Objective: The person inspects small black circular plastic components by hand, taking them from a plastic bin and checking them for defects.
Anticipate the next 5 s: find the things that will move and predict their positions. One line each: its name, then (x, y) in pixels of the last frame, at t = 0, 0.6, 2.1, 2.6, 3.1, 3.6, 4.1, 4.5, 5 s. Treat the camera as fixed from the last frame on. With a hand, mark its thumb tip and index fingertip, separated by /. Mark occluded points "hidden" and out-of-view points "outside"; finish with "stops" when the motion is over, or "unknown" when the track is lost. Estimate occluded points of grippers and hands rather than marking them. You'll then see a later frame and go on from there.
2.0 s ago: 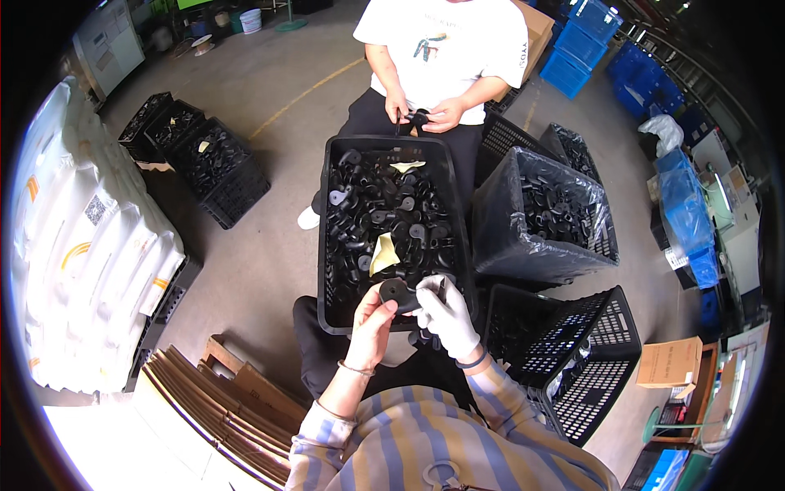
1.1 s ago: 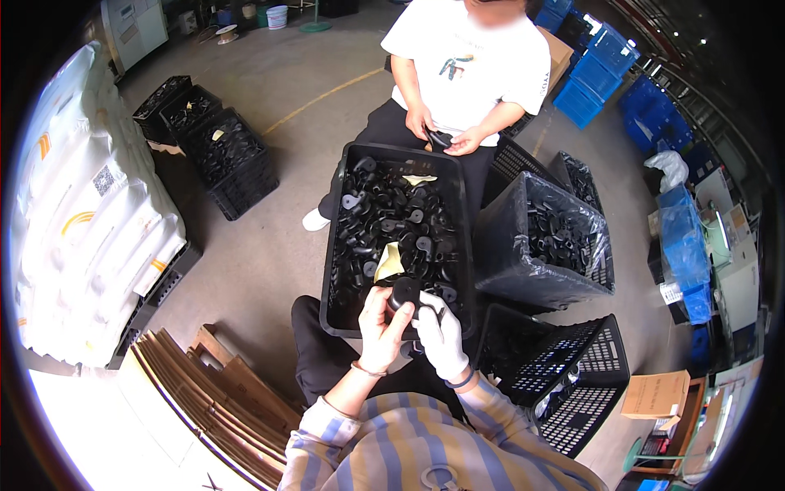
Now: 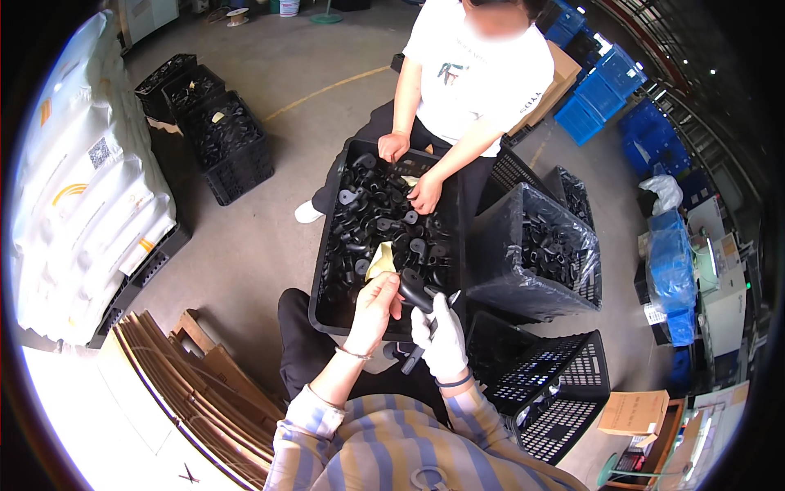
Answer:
black plastic caster part: (415, 290) (447, 303) hidden hidden hidden hidden hidden hidden hidden
black plastic caster part: hidden hidden (406, 295) (416, 308) (425, 307) (429, 308) (419, 314) (409, 312) (404, 316)
thin trimming knife: (432, 329) (467, 336) (441, 303) (455, 307) (463, 306) (465, 287) (455, 292) (439, 306) (436, 300)
left hand: (390, 276)/(405, 285) (383, 289)/(385, 278) (412, 305)/(399, 280) (414, 317)/(413, 310) (412, 323)/(416, 310) (425, 330)/(420, 326) (406, 330)/(411, 329) (412, 313)/(404, 294) (383, 297)/(412, 313)
right hand: (439, 297)/(414, 293) (466, 315)/(461, 305) (422, 313)/(422, 300) (437, 317)/(434, 305) (442, 315)/(445, 297) (446, 276)/(435, 287) (434, 283)/(431, 296) (422, 299)/(418, 299) (424, 301)/(420, 295)

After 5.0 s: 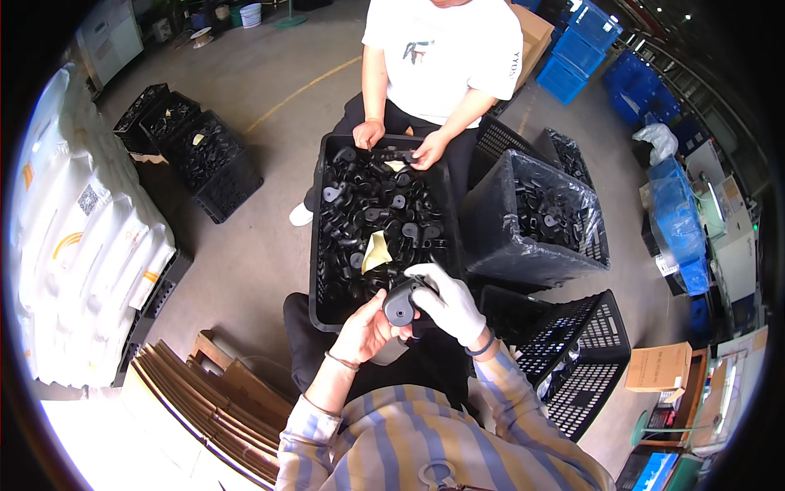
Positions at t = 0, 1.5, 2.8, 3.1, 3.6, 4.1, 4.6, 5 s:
black plastic caster part: (401, 304) (386, 287) (397, 287) (406, 300) (398, 304) (399, 294) (396, 299) (402, 292)
thin trimming knife: (430, 284) (406, 302) (412, 304) (431, 295) (432, 309) (427, 273) (427, 278) (436, 276)
left hand: (378, 288)/(410, 300) (376, 299)/(384, 284) (396, 312)/(389, 288) (407, 323)/(397, 289) (390, 326)/(397, 299) (381, 315)/(383, 305) (393, 321)/(391, 316) (378, 306)/(381, 298)
right hand: (418, 286)/(414, 281) (436, 311)/(425, 289) (426, 304)/(423, 300) (423, 302)/(424, 312) (430, 297)/(431, 325) (407, 285)/(408, 276) (406, 287)/(402, 283) (417, 278)/(409, 280)

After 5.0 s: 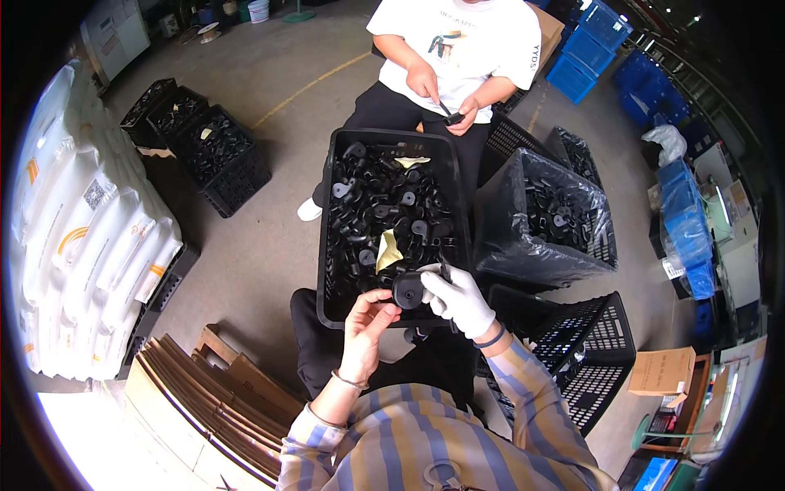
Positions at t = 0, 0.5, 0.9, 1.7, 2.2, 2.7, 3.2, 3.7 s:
black plastic caster part: (411, 290) (408, 294) (410, 307) (514, 251) hidden hidden hidden hidden
black plastic caster part: (367, 257) (367, 257) (367, 257) (367, 257) (376, 271) (385, 286) (415, 302) (417, 289)
thin trimming knife: (445, 275) (441, 282) (445, 294) (512, 308) (491, 325) (428, 286) (439, 281) hidden
left hand: (386, 304)/(389, 296) (396, 308)/(398, 305) (397, 320)/(401, 301) (373, 310)/(367, 304) (361, 264)/(361, 254) (381, 303)/(383, 295) (411, 319)/(413, 306) (410, 311)/(411, 310)
right hand: (426, 276)/(418, 278) (421, 287)/(415, 279) (423, 300)/(423, 285) (525, 263)/(513, 268) (494, 300)/(481, 300) (410, 292)/(408, 276) (423, 273)/(413, 284) (408, 288)/(407, 275)

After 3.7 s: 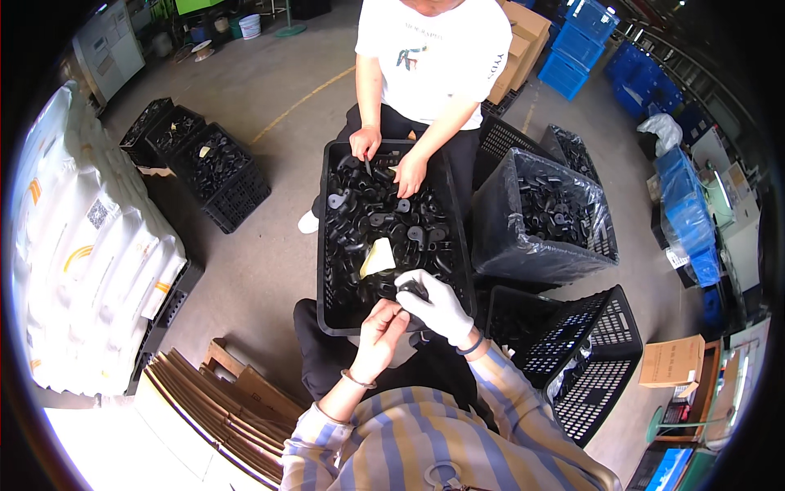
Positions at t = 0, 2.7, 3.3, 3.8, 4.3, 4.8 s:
black plastic caster part: (411, 293) (382, 305) (380, 296) (400, 324) (377, 308) (401, 322)
thin trimming knife: hidden (404, 310) (400, 315) (425, 312) (415, 305) (405, 297)
left hand: (407, 316)/(407, 315) (366, 314)/(386, 296) (381, 322)/(375, 296) (403, 342)/(391, 305) (372, 328)/(389, 307) (393, 338)/(391, 322)
right hand: (403, 293)/(402, 280) (424, 313)/(424, 305) (421, 323)/(414, 304) (416, 321)/(429, 330) (428, 293)/(421, 308) (392, 310)/(389, 287)

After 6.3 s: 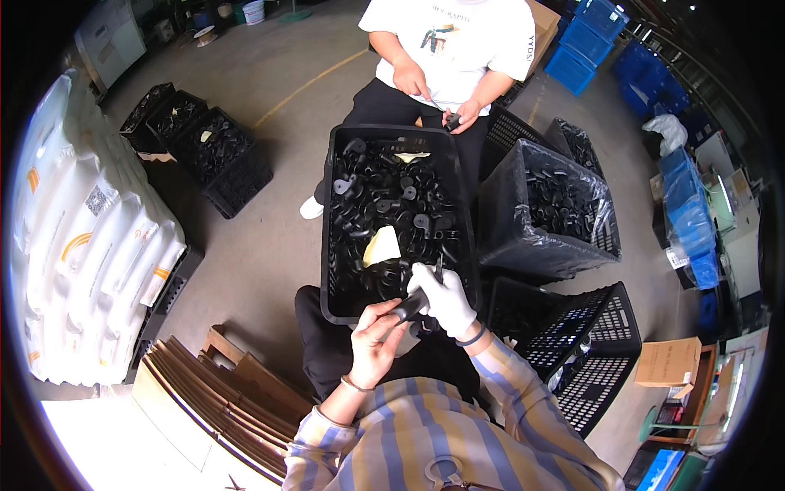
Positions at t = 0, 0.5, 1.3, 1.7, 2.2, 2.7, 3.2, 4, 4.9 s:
black plastic caster part: hidden hidden hidden (383, 231) (411, 269) (418, 290) (424, 285) (422, 285) (432, 280)
thin trimming knife: (439, 271) (445, 304) (517, 290) (460, 273) (441, 273) (455, 285) (460, 261) (454, 285) (460, 325)
left hand: (404, 323)/(403, 314) (408, 330)/(405, 328) (367, 225)/(359, 211) (372, 233)/(371, 236) (388, 277)/(397, 271) (408, 304)/(412, 286) (420, 302)/(423, 291) (415, 296)/(410, 276) (401, 290)/(405, 285)
right hand: (414, 274)/(409, 286) (431, 310)/(424, 314) (525, 265)/(508, 267) (449, 272)/(442, 262) (422, 278)/(415, 260) (447, 285)/(433, 270) (438, 251)/(430, 260) (433, 279)/(432, 267) (456, 270)/(450, 288)

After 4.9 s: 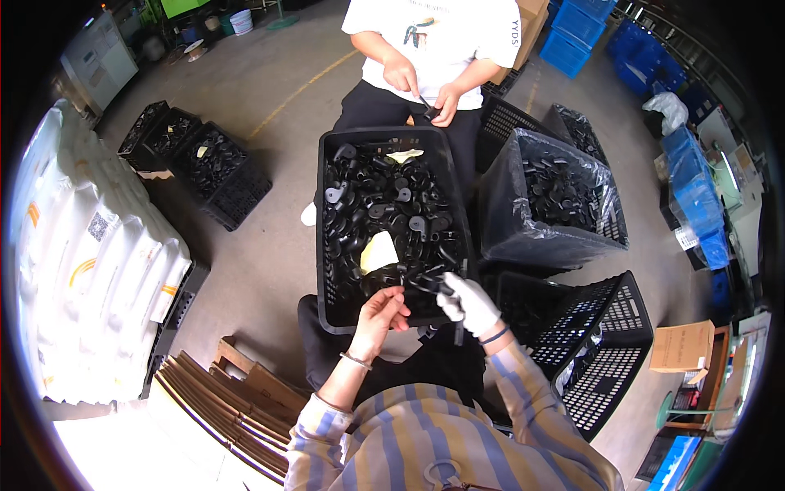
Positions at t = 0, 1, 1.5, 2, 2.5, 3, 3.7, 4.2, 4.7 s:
black plastic caster part: hidden (366, 253) (391, 288) (399, 295) (407, 292) (408, 294) (454, 289) hidden hidden
thin trimming knife: (460, 329) (461, 281) (435, 291) (439, 296) (435, 296) (438, 284) (480, 279) (527, 290) (462, 280)
left hand: (397, 297)/(402, 291) (363, 265)/(359, 257) (385, 305)/(383, 288) (378, 306)/(388, 297) (404, 319)/(403, 304) (377, 298)/(389, 307) (408, 300)/(414, 307) (365, 253)/(365, 242) (379, 266)/(377, 256)
right hand: (453, 273)/(448, 291) (448, 279)/(439, 269) (413, 296)/(409, 280) (424, 294)/(418, 281) (407, 301)/(413, 275) (414, 284)/(413, 277) (469, 279)/(464, 285) (538, 265)/(521, 264) (446, 282)/(437, 280)

